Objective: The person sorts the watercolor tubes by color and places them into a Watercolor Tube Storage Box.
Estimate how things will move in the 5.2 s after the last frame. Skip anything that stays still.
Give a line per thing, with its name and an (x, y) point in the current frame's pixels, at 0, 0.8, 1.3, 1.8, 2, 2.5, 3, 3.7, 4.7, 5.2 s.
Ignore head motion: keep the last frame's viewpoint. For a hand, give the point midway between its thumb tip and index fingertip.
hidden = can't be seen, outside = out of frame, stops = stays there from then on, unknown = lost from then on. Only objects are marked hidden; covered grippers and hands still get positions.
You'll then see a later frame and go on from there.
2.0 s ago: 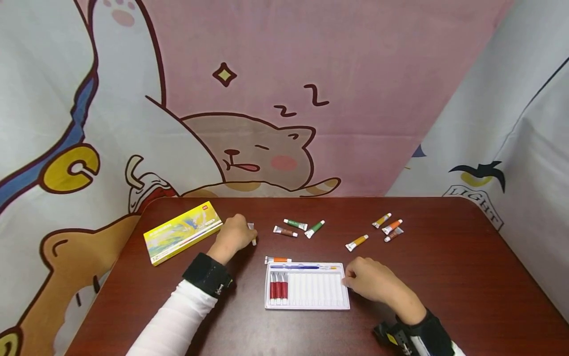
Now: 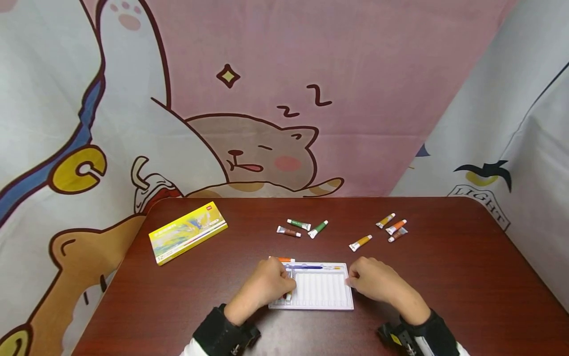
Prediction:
yellow paint tube: (360, 242) (360, 242) (360, 242) (360, 242) (360, 242) (360, 242) (358, 243) (365, 249) (326, 253) (315, 263)
left hand: (282, 291) (287, 295) (290, 298) (290, 298) (290, 298) (290, 298) (290, 298) (289, 298) (314, 266) (313, 266)
right hand: (350, 287) (350, 287) (350, 287) (350, 287) (350, 287) (352, 273) (356, 245) (368, 253) (326, 263) (315, 274)

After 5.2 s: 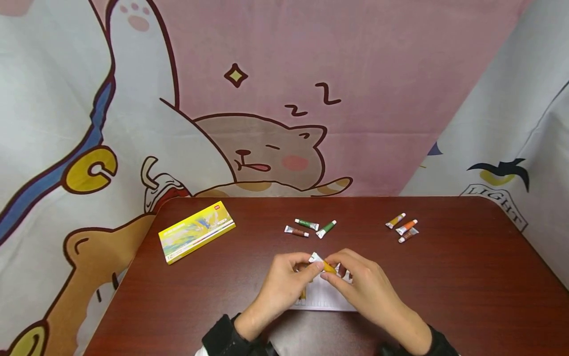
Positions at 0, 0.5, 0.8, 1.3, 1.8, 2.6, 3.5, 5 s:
yellow paint tube: (324, 264) (313, 265) (311, 273) (307, 286) stops
left hand: (322, 267) (313, 266) (310, 272) (305, 283) (304, 289) (301, 296) (304, 302) (304, 302)
right hand: (324, 275) (350, 266) (361, 283) (361, 291) (360, 291) (359, 291) (360, 291) (359, 280)

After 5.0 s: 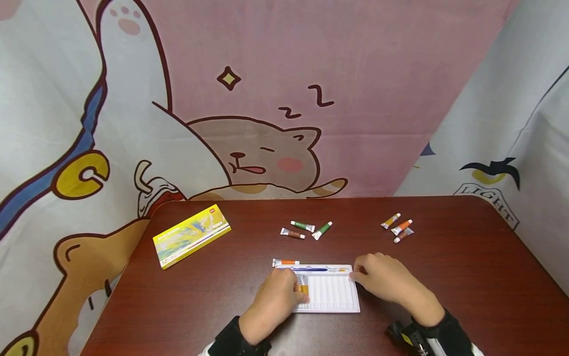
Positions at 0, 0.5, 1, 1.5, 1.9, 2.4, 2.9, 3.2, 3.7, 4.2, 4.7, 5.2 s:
yellow paint tube: (390, 222) (390, 221) (390, 220) (390, 216) (372, 224) (333, 251) (317, 263) (317, 262) (311, 265) (312, 282) (313, 290) (314, 288)
left hand: (301, 305) (301, 305) (300, 305) (300, 305) (303, 296) (311, 266) (317, 270) (319, 271) (313, 268) (313, 281) (308, 295) (309, 297)
right hand: (355, 281) (386, 227) (395, 222) (393, 221) (374, 229) (333, 258) (316, 275) (316, 276) (347, 269) (358, 292) stops

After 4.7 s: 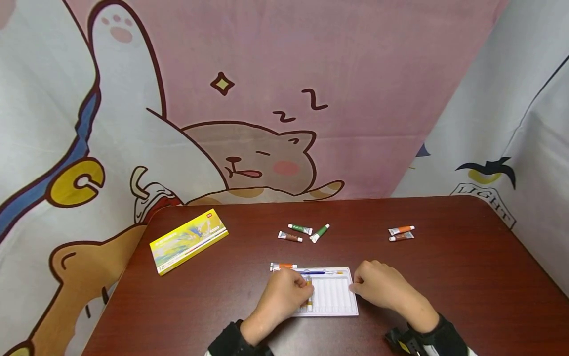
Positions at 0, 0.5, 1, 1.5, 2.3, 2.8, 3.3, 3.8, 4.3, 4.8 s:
left hand: (305, 299) (306, 300) (305, 303) (303, 305) (307, 305) (308, 306) (307, 307) (307, 307) (307, 306) (279, 261)

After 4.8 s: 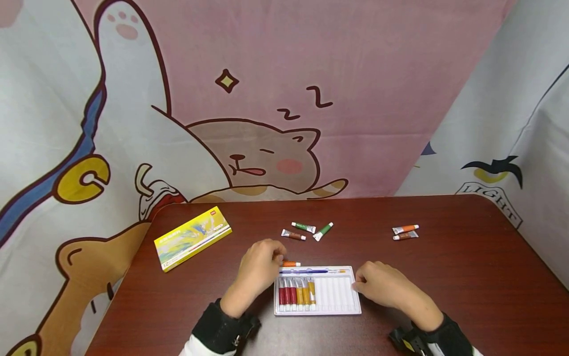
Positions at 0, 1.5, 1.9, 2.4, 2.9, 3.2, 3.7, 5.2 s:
orange paint tube: (288, 264) (284, 256) (300, 256) (311, 280) (318, 275) (319, 272) (319, 286) (319, 293)
left hand: (283, 259) (273, 264) (288, 267) (304, 289) (292, 277) (271, 287) (272, 292) (273, 293)
right hand: (356, 293) (359, 290) (334, 272) (319, 280) (318, 282) (317, 282) (324, 300) (321, 307)

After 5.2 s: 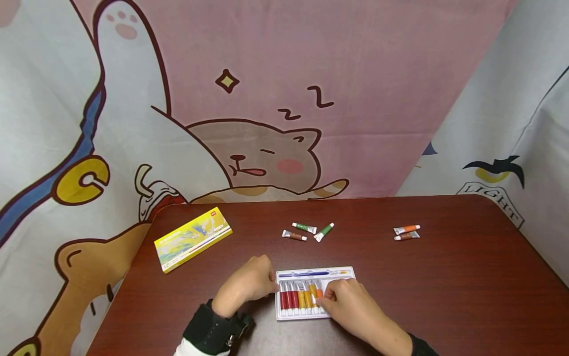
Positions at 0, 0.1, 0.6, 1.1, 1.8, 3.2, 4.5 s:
right hand: (323, 309) (323, 309) (324, 309) (324, 310) (323, 309) (367, 240) (412, 225)

